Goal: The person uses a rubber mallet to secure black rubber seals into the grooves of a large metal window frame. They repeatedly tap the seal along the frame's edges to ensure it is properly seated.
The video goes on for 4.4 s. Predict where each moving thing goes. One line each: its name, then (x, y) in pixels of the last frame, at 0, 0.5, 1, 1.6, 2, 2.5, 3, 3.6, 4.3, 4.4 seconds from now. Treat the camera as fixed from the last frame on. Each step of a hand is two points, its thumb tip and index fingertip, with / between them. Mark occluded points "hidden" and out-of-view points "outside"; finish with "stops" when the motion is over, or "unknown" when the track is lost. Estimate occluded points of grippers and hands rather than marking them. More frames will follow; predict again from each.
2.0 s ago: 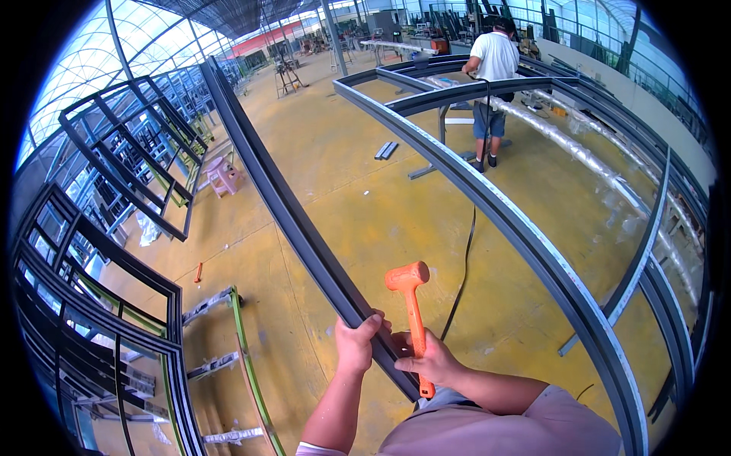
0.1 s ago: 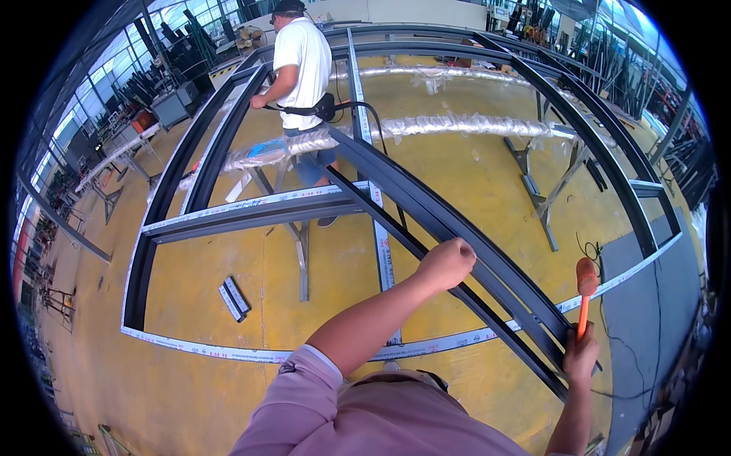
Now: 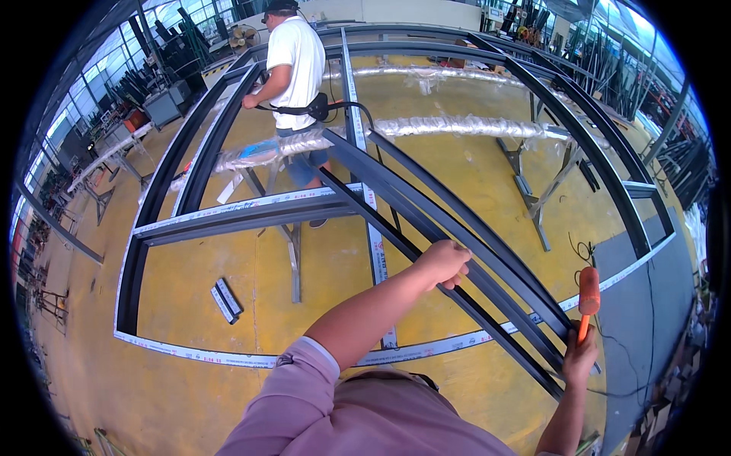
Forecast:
orange rubber mallet: (587, 306) (603, 305) (607, 339) (415, 257) (266, 265) (277, 246) (277, 231) (295, 228) (350, 208) (351, 209)
long black seal strip: (480, 223) (514, 241) (527, 170) (255, 250) (221, 272) (221, 257) (224, 245) (255, 235) stops
long black seal strip: (457, 234) (453, 234) (462, 220) stops
left hand: (467, 253)/(464, 253) (482, 260)/(469, 252) (557, 180)/(538, 175) (302, 273)/(306, 258) (213, 279)/(214, 265) (187, 249)/(194, 249) (194, 242)/(202, 243) (191, 240)/(199, 240) stops
right hand: (574, 334)/(578, 328) (587, 335)/(590, 330) (564, 365)/(573, 347) (410, 291)/(419, 235) (283, 290)/(281, 277) (296, 265)/(293, 254) (296, 242)/(292, 232) (299, 247)/(301, 242) (332, 232)/(335, 229) (333, 231)/(336, 229)

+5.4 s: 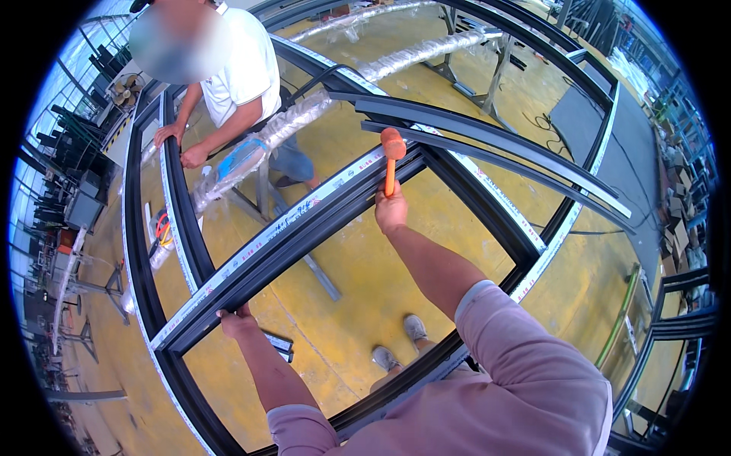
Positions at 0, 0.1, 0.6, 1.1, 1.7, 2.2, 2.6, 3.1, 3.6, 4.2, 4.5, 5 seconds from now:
orange rubber mallet: (392, 160) (394, 161) (426, 198) (412, 179) (411, 217) (415, 208) (418, 208) (414, 202) (430, 236) (214, 361) (213, 393) (231, 376)
long black seal strip: (297, 249) (299, 243) (297, 245) (288, 249) (292, 247) (287, 248) (291, 245) (292, 249) (283, 265) (228, 286) (218, 293) (237, 287)
left hand: (214, 308)/(223, 298) (216, 307)/(221, 290) (235, 285)/(241, 264) (235, 289)/(242, 265) (232, 290)/(238, 263) (229, 294)/(234, 265) (231, 295)/(236, 263) (231, 300)/(235, 270) (230, 305)/(233, 271) (207, 312)/(202, 288) (214, 308)/(208, 287) (216, 305)/(210, 288)
right hand: (382, 189)/(381, 187) (384, 192)/(385, 191) (411, 196)/(402, 204) (397, 181)/(389, 192) (416, 205)/(399, 210) (424, 193)/(411, 199) (425, 195)/(414, 201) (419, 194)/(414, 208) (452, 243)/(463, 235) (226, 338)/(213, 342) (207, 364)/(211, 382) (223, 343)/(220, 362)

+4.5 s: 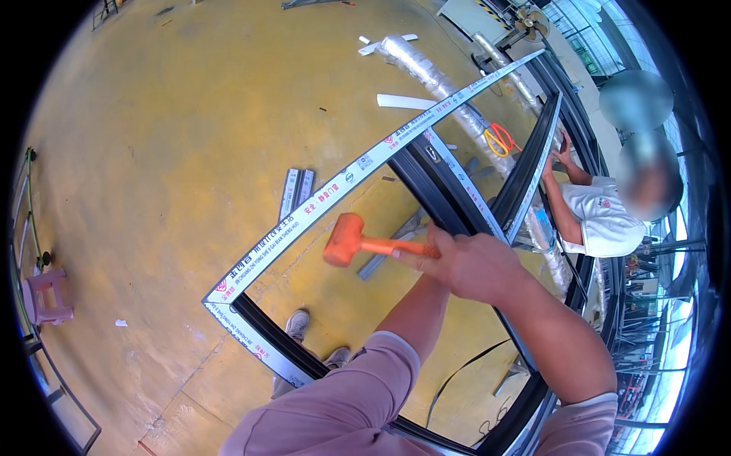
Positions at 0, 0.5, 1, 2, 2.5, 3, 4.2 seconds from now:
orange rubber mallet: (371, 244) (419, 287) (490, 324) (500, 414) (497, 427) (531, 384) outside
long black seal strip: (463, 226) (472, 256) (458, 261) (469, 282) (481, 293) (478, 292) (483, 277)
left hand: (434, 208)/(454, 200) (436, 210)/(453, 202) (429, 202)/(447, 192) (499, 322)/(506, 310) (514, 340)/(511, 341) stops
right hand: (448, 263)/(406, 255) (494, 306)/(457, 288) (515, 352)/(498, 333) (520, 424)/(513, 412) (523, 428)/(517, 419) (539, 401)/(537, 390) outside

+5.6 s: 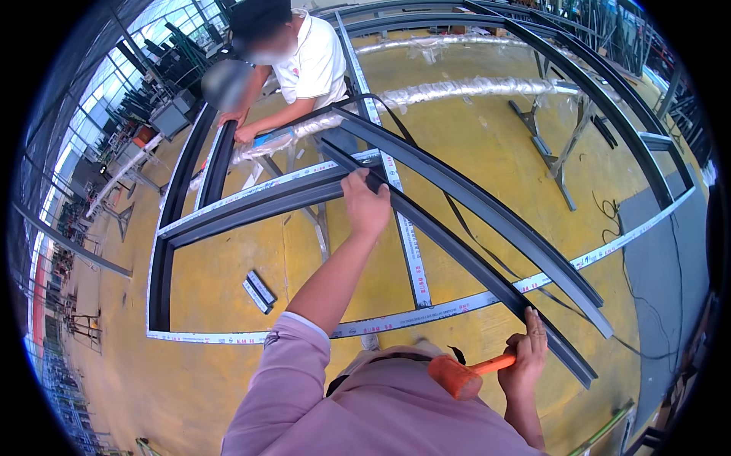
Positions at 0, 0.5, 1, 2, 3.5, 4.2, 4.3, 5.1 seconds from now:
orange rubber mallet: (472, 372) (530, 306) (539, 261) (372, 279) (295, 313) (315, 296) (325, 289) (364, 309)
long black seal strip: (485, 192) (485, 192) (483, 195) (302, 287) (321, 349) (318, 355) (321, 355) (318, 362)
long black seal strip: (463, 251) (473, 247) (330, 198) stops
left hand: (390, 186)/(378, 176) (447, 241)/(451, 228) (463, 204)/(468, 197) (261, 294)/(257, 291) (230, 328)/(232, 330) (230, 332)/(229, 332) (230, 333)/(229, 333) (231, 337)/(232, 338)
right hand: (518, 343)/(519, 344) (555, 334)/(559, 320) (561, 299)/(569, 286) (400, 286)/(387, 270) (328, 315)/(327, 310) (334, 305)/(345, 297) (343, 302)/(351, 292) (391, 322)/(387, 299)

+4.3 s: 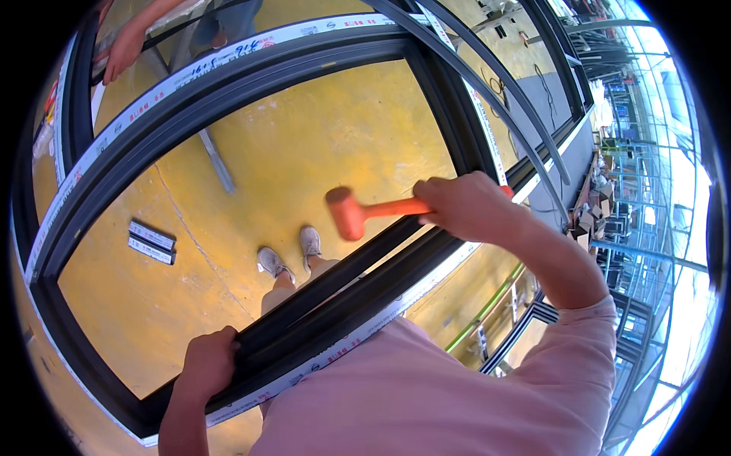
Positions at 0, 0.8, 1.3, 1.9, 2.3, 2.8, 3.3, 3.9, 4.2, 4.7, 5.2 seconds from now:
orange rubber mallet: (377, 210) (427, 218) (470, 179) (439, 158) (478, 195) (468, 187) (408, 223) (451, 198) (431, 147) (258, 279) (171, 366)
long black seal strip: (326, 287) (321, 301) (327, 300) (330, 297) (329, 298) (327, 297) (329, 298) (330, 296) (328, 300) (286, 329) (251, 308)
left hand: (235, 347)/(231, 347) (240, 350)/(238, 349) (242, 349)/(240, 349) (242, 354)/(239, 353) (242, 354)/(240, 353) (241, 354)/(240, 353) (239, 354)/(238, 353) (239, 354)/(239, 350) (242, 355)/(241, 352) (227, 361)/(220, 361) (178, 451)/(178, 445)
right hand: (429, 220)/(430, 204) (492, 227)/(465, 201) (515, 199)/(501, 180) (486, 176)/(471, 163) (538, 207)/(508, 191) (523, 201)/(494, 182) (499, 232)/(454, 220) (485, 193)/(473, 182) (478, 174)/(464, 154) (306, 265)/(290, 253) (179, 354)/(174, 342)

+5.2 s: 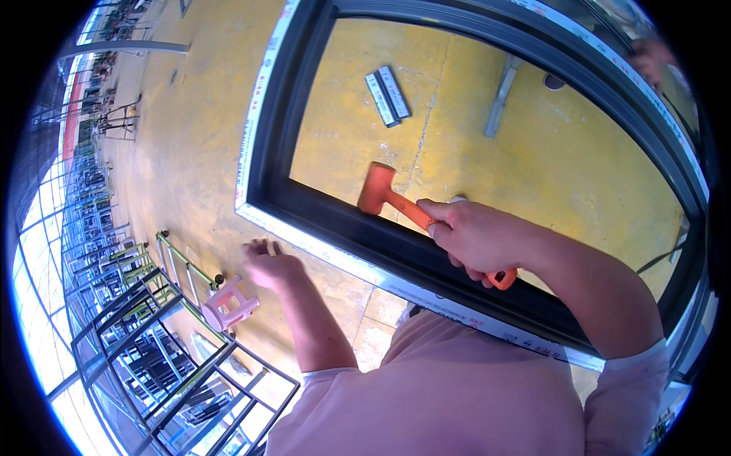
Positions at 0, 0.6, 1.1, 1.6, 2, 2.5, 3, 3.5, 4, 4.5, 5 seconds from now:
orange rubber mallet: (400, 203) (497, 243) (585, 384) (618, 317) (615, 305) (558, 356) (565, 336) (508, 258) (390, 207) (334, 134) outside
long black seal strip: hidden hidden hidden hidden hidden (688, 316) (596, 408) (290, 343) (222, 189) (191, 74) outside
long black seal strip: hidden hidden hidden hidden hidden (694, 322) (608, 420) (267, 346) (223, 188) (193, 72) outside
left hand: (247, 247)/(254, 243) (291, 185)/(281, 174) (288, 188)/(295, 174) (477, 296)/(486, 255) (556, 331)/(533, 333) (676, 324)/(691, 325) (617, 414)/(626, 415) (285, 353)/(276, 344) (234, 224)/(231, 221) (200, 104)/(197, 101) outside
right hand: (439, 211)/(424, 191) (532, 326)/(526, 260) (570, 402)/(566, 402) (601, 333)/(602, 332) (597, 329)/(597, 327) (543, 367)/(543, 369) (561, 337)/(561, 342) (507, 282)/(511, 284) (391, 243)/(392, 246) (318, 151)/(320, 155) outside

